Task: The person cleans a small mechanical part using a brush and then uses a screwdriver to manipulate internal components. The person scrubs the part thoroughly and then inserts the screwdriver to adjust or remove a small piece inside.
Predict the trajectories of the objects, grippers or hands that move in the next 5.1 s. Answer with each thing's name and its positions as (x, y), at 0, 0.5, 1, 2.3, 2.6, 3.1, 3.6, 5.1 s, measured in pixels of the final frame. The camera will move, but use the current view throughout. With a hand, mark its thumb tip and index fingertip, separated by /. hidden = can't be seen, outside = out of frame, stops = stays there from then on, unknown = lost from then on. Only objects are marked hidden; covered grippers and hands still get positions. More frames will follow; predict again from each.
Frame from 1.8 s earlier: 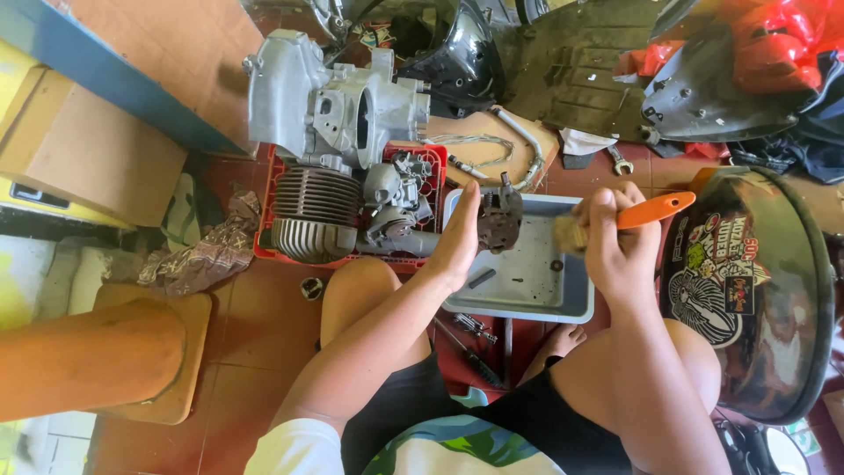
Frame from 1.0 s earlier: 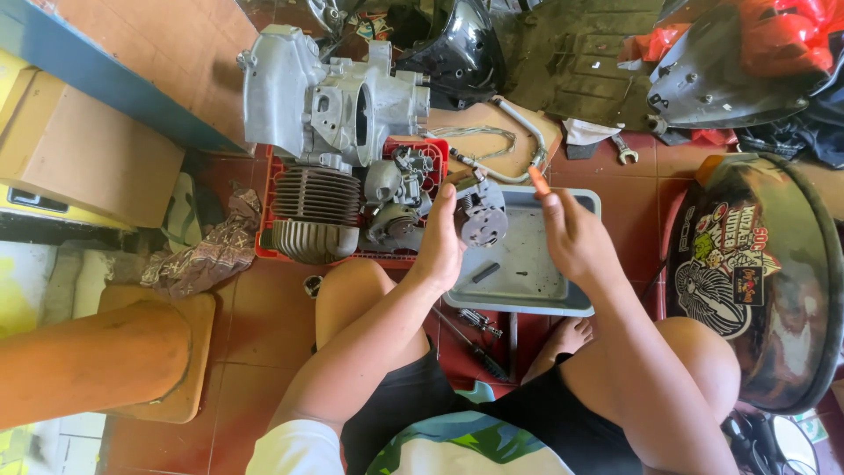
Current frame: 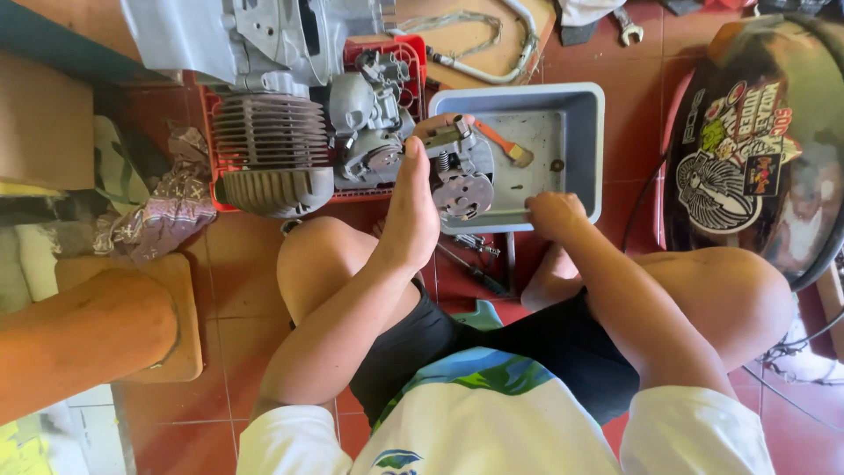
small metal mechanism with round disc: (459, 172) (460, 167) (464, 163) (433, 185) (446, 178) (492, 164) (514, 171) (478, 173)
folding screwdriver multi-tool: (477, 244) (477, 244) hidden (527, 206) (592, 158) (555, 144) (555, 151) (526, 145)
left hand: (412, 143)/(473, 122) (414, 143)/(469, 123) (418, 143)/(469, 123) (433, 170)/(432, 148) (452, 164)/(446, 143) (462, 125)/(501, 133) (467, 125)/(531, 131) (414, 133)/(501, 135)
right hand: (529, 216)/(529, 208) (484, 214)/(486, 213) (462, 250)/(469, 248) (530, 229)/(517, 214) (587, 189)/(578, 163) (559, 171)/(552, 134) (557, 184)/(580, 131) (559, 176)/(547, 165)

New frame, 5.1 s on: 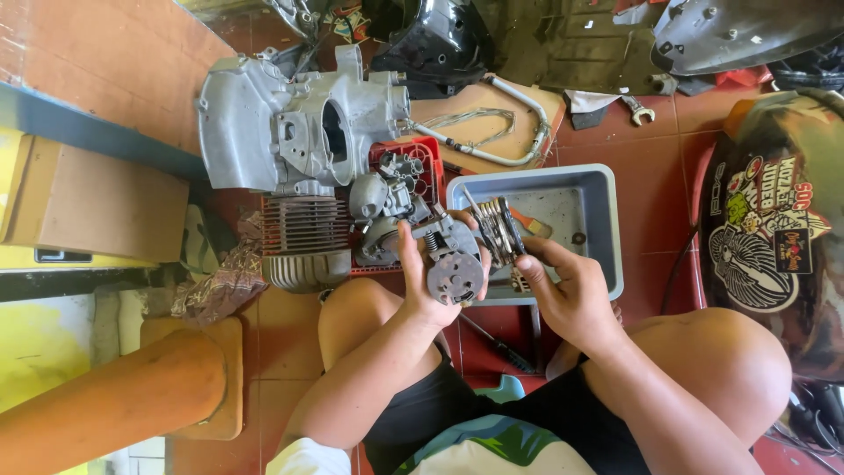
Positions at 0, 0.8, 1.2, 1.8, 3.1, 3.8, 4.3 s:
small metal mechanism with round disc: (450, 260) (464, 265) (474, 273) (467, 266) (460, 261) (465, 266) (450, 264)
folding screwdriver multi-tool: (500, 234) (516, 231) (534, 233) (518, 253) (510, 243) (517, 249) (530, 280)
left hand: (395, 229)/(470, 228) (412, 231)/(484, 220) (440, 248)/(503, 228) (433, 241)/(488, 222) (425, 237)/(470, 220) (422, 237)/(465, 230) (404, 223)/(469, 227)
right hand: (525, 261)/(517, 251) (545, 253)/(533, 240) (574, 231)/(526, 240) (543, 229)/(519, 306) (523, 281)/(511, 240) (540, 264)/(547, 242) (514, 295)/(525, 233)

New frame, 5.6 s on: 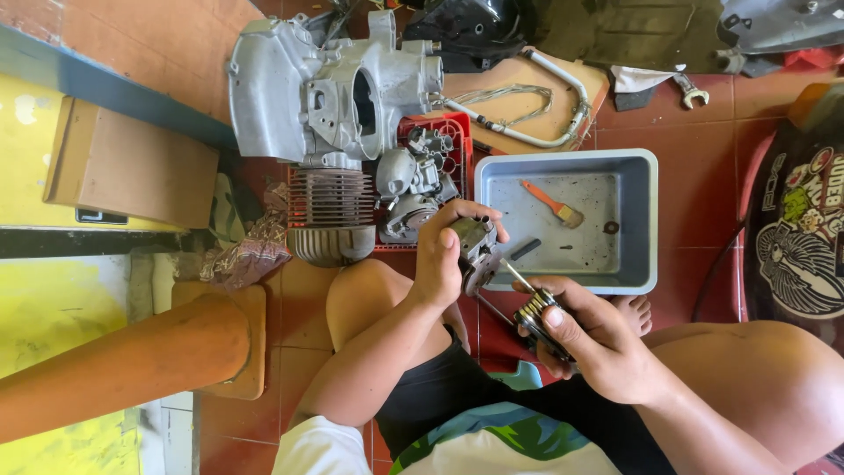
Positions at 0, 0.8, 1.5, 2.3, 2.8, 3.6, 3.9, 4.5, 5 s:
small metal mechanism with round disc: (476, 251) (476, 257) (477, 258) (478, 260) (479, 258) (488, 263) (451, 246) (448, 237) (446, 239)
folding screwdriver multi-tool: (545, 326) (547, 329) (552, 325) (548, 326) (552, 321) (543, 311) (542, 302) (498, 316) (479, 329)
left hand: (451, 234)/(498, 222) (462, 261)/(501, 237) (463, 264)/(502, 237) (470, 278)/(499, 241) (474, 271)/(501, 243) (496, 283)/(511, 242) (402, 213)/(467, 211) (392, 214)/(452, 204) (389, 214)/(449, 204)
right hand: (551, 314)/(518, 287) (550, 323)/(513, 297) (553, 321)/(517, 296) (545, 322)/(514, 289) (543, 325)/(522, 281) (537, 302)/(517, 288) (522, 299)/(519, 274) (483, 319)/(483, 283) (471, 340)/(465, 303)

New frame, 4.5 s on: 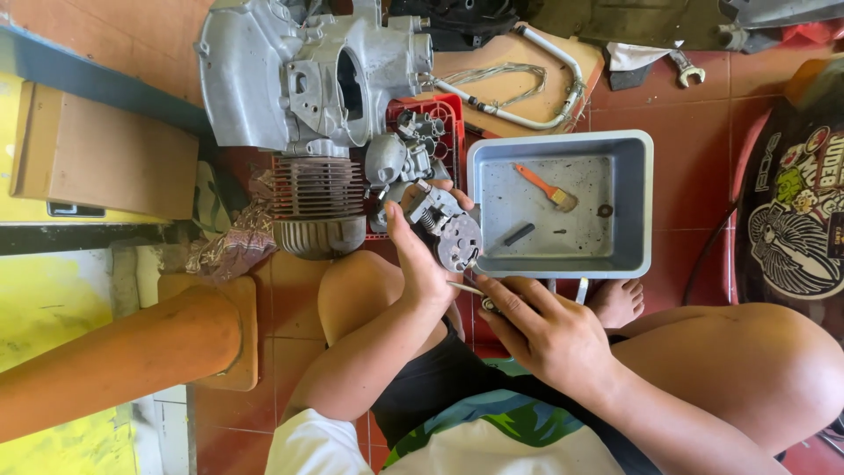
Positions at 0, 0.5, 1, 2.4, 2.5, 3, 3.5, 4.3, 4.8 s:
small metal mechanism with round disc: (446, 228) (443, 230) (481, 256) (479, 255) (479, 257) (482, 261) (481, 258) (494, 268) (483, 235)
folding screwdriver multi-tool: (498, 309) (479, 323) (549, 322) (555, 327) (556, 328) (557, 328) (555, 326) (548, 304) (524, 294)
left hand: (386, 205)/(448, 193) (383, 205)/(445, 193) (463, 239)/(509, 233) (472, 268)/(505, 243) (476, 272)/(506, 246) (480, 278)/(507, 251) (480, 272)/(507, 250) (487, 270)/(523, 249) (443, 203)/(487, 198)
right hand: (483, 312)/(483, 276) (471, 333)/(465, 297) (542, 322)/(511, 313) (553, 319)/(520, 316) (553, 321)/(516, 311) (554, 326)/(523, 304) (547, 329)/(529, 301) (550, 294)/(528, 283) (513, 293)/(511, 266)

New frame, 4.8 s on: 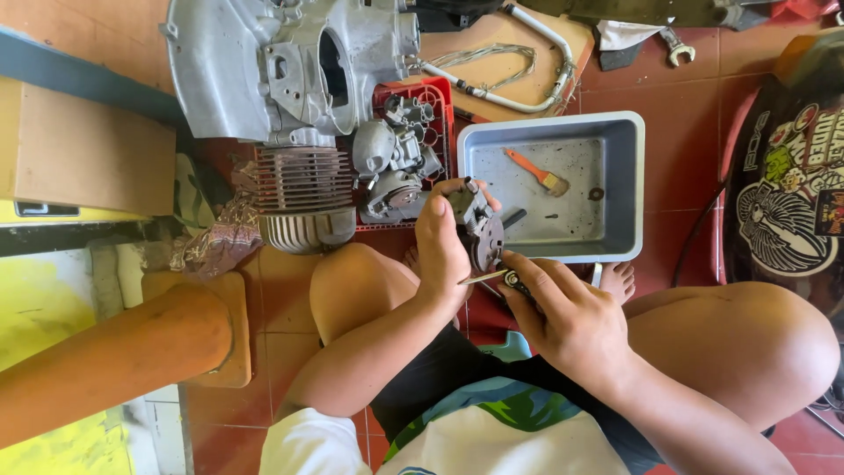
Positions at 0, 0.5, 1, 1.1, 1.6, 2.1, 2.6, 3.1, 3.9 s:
small metal mechanism with round disc: (476, 227) (449, 210) (434, 203) (434, 208) (472, 240) (481, 243) (475, 259) stops
folding screwdriver multi-tool: (520, 286) (525, 261) (480, 293) (484, 291) (543, 307) (556, 315) (547, 323) (542, 322) (540, 317)
left hand: (434, 195)/(478, 188) (394, 189)/(445, 170) (375, 188)/(426, 165) (381, 184)/(430, 167) (439, 248)/(499, 216) (480, 271)/(503, 226) (486, 307)/(498, 240) (493, 312)/(500, 244) (497, 310)/(498, 243)
right hand: (509, 285)/(506, 258) (517, 260)/(518, 230) (477, 293)/(467, 270) (476, 294)/(470, 272) (539, 305)/(514, 266) (553, 303)/(516, 290) (543, 316)/(547, 341) (538, 324)/(542, 340) (531, 324)/(520, 290)

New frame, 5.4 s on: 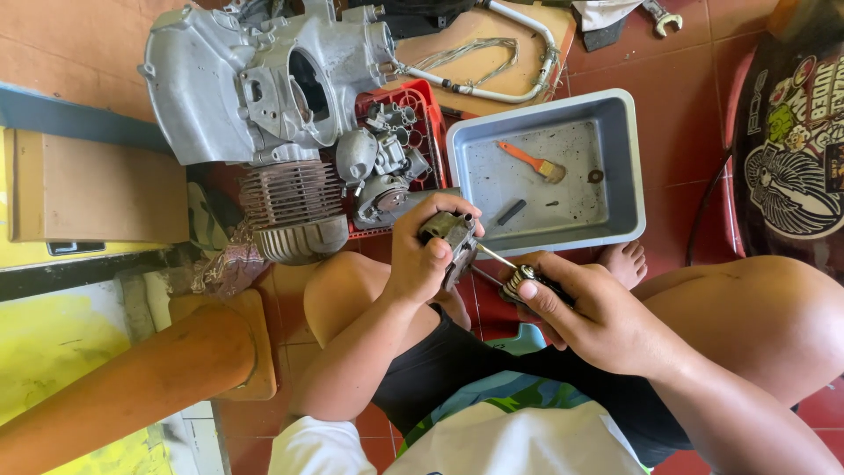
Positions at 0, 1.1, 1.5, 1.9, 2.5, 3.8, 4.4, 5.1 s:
left hand: (440, 248)/(477, 221) (444, 253)/(475, 219) (456, 270)/(474, 224) (478, 295)/(477, 229) (480, 282)/(476, 229) (475, 269)/(467, 215) (462, 269)/(480, 221) (448, 267)/(472, 226)
right hand: (521, 286)/(536, 311) (523, 286)/(516, 306) (524, 289)/(526, 313) (528, 296)/(503, 286) (522, 298)/(511, 266) (516, 300)/(508, 277) (525, 295)/(511, 275) (521, 301)/(522, 308)

